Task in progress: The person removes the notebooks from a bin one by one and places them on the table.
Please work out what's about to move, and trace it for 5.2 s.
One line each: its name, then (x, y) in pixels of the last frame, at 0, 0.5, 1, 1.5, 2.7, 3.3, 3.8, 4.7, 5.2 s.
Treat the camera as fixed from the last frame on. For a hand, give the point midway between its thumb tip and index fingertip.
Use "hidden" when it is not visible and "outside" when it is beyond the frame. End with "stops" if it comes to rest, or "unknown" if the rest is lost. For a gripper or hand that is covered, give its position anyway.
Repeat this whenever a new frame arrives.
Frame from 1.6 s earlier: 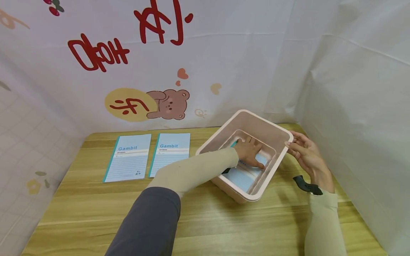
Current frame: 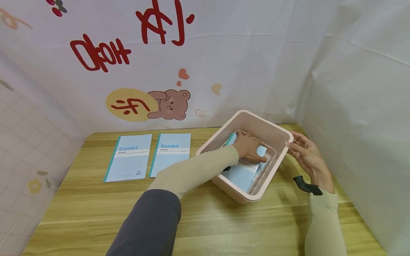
light blue Gambit notebook: (243, 164) (245, 160) (246, 151) (247, 141) (221, 118) (187, 126) (158, 140) (126, 173) (115, 192)
left hand: (266, 152) (271, 146) (275, 132) (279, 119) (250, 86) (210, 96) (180, 110) (145, 144) (138, 162)

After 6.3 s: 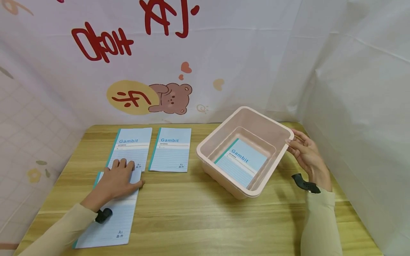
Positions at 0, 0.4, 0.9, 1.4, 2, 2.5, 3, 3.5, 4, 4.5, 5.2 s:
left hand: (137, 178) (139, 174) (150, 152) (170, 137) (198, 125) (224, 117) (251, 116) (268, 126) (273, 134) (273, 144) (267, 153)

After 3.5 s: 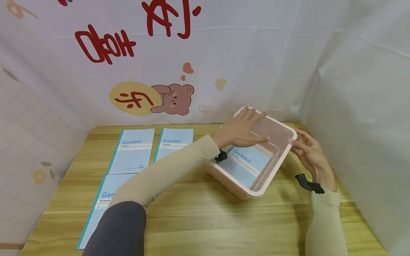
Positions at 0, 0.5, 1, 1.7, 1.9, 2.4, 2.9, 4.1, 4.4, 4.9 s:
light blue Gambit notebook: (243, 162) (243, 162) (243, 162) (243, 162) (244, 163) (245, 162) (246, 161) (252, 157) (253, 154) (252, 144)
left hand: (270, 126) (276, 134) (276, 144) (270, 153) (269, 156) (270, 155) (267, 152) (274, 146) (279, 140) (281, 127)

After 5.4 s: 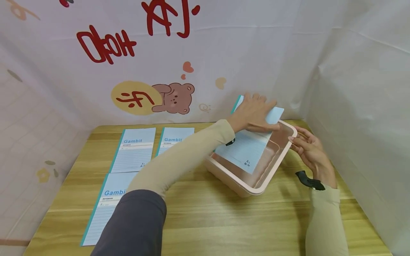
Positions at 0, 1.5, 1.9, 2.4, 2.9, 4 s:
light blue Gambit notebook: (250, 134) (194, 115) (176, 129) (164, 152) (165, 177) (166, 203)
left hand: (280, 114) (216, 84) (196, 99) (181, 127) (184, 151) (186, 178)

